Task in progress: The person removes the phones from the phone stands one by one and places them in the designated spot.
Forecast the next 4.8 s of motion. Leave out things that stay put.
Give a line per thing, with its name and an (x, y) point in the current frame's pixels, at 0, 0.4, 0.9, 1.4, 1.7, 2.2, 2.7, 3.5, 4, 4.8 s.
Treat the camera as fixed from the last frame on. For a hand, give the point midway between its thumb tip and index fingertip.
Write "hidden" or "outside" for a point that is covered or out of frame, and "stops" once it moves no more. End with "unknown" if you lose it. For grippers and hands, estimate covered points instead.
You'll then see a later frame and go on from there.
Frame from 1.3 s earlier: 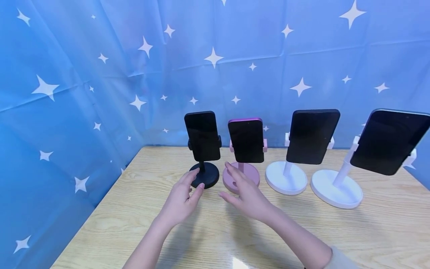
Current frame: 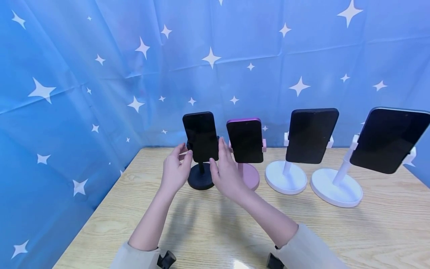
black smartphone: (201, 137) (201, 137) (200, 137) (200, 138) (199, 142) (197, 151) (202, 154) (212, 159) (228, 165) (267, 171)
black phone stand: (202, 169) (202, 169) (201, 169) (201, 169) (200, 171) (200, 175) (201, 177) (207, 190) (219, 201) (250, 207)
left hand: (193, 147) (197, 141) (198, 142) (198, 145) (198, 148) (195, 155) (199, 157) (206, 166) (220, 173) (257, 177)
right hand: (220, 148) (220, 143) (220, 139) (220, 144) (219, 146) (218, 155) (222, 156) (232, 163) (250, 171) (290, 178)

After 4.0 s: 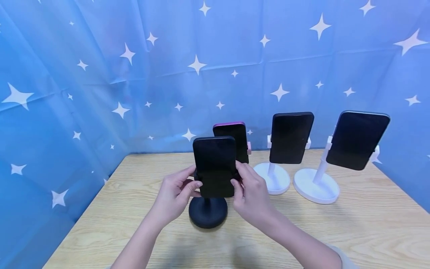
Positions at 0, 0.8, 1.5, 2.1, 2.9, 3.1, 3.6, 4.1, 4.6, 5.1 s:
black smartphone: (216, 167) (252, 170) (275, 177) (282, 184) (282, 186) (282, 186) (282, 184) (274, 181) (276, 181) (278, 181)
black phone stand: (208, 203) (238, 206) (252, 211) (253, 212) (253, 213) (253, 212) stops
left hand: (208, 175) (244, 178) (263, 187) (270, 195) (268, 196) (269, 191) (278, 188) (274, 196) (273, 196) (279, 195)
right hand: (236, 172) (274, 176) (295, 186) (301, 195) (302, 196) (300, 193) (280, 173) (267, 165) (273, 165) (275, 165)

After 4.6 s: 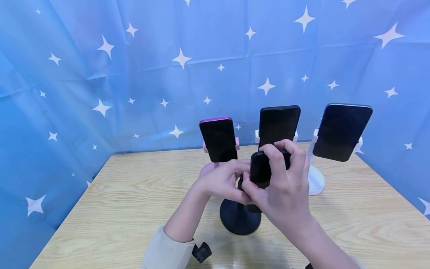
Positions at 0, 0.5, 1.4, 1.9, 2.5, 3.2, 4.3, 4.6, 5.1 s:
black smartphone: (264, 177) (267, 177) (267, 175) (271, 180) (274, 186) (277, 188) (301, 194) (310, 195) (311, 201)
black phone stand: (241, 207) (241, 207) (242, 205) (242, 206) (242, 207) (244, 205) (249, 204) (250, 203) (243, 204)
left hand: (262, 192) (268, 191) (267, 192) (270, 194) (271, 189) (269, 182) (275, 183) (275, 183) (266, 183)
right hand: (261, 161) (263, 161) (262, 159) (265, 164) (267, 165) (272, 166) (301, 172) (307, 174) (304, 176)

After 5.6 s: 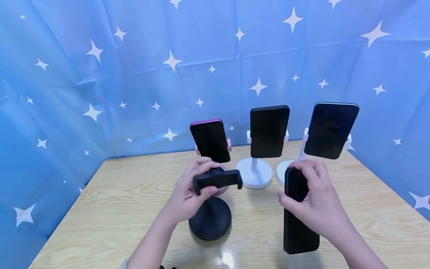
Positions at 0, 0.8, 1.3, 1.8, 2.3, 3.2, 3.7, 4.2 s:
black smartphone: (300, 211) (296, 225) (292, 232) (292, 232) (288, 229) (285, 232) stops
black phone stand: (211, 203) (178, 191) (170, 180) (169, 172) stops
left hand: (224, 178) (182, 162) (175, 146) (177, 141) (177, 143) (173, 146) (170, 146) (168, 145)
right hand: (290, 181) (278, 194) (273, 206) (272, 206) (271, 205) (272, 208) stops

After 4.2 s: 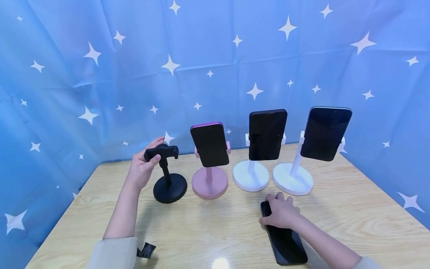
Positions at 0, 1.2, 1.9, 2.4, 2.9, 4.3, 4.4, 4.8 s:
left hand: (168, 148) (164, 155) (192, 175) (201, 165) (207, 149) stops
right hand: (269, 211) (268, 212) (254, 204) (242, 182) (237, 153) (231, 148) stops

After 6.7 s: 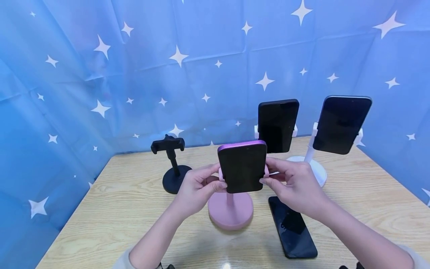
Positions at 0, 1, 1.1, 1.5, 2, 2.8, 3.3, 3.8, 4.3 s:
pink-edged smartphone: (243, 167) (244, 177) (244, 177) (244, 178) (244, 179) (238, 179) (237, 172) (236, 172) (234, 170)
pink phone stand: (230, 200) (232, 205) (232, 205) (233, 205) (233, 205) (228, 210) (227, 207) stops
left hand: (234, 174) (236, 184) (237, 184) (236, 185) (236, 187) (246, 174) (246, 180) (245, 180) (246, 176)
right hand: (264, 171) (266, 180) (266, 180) (266, 182) (266, 183) (222, 168) (228, 163) (235, 162) (232, 163)

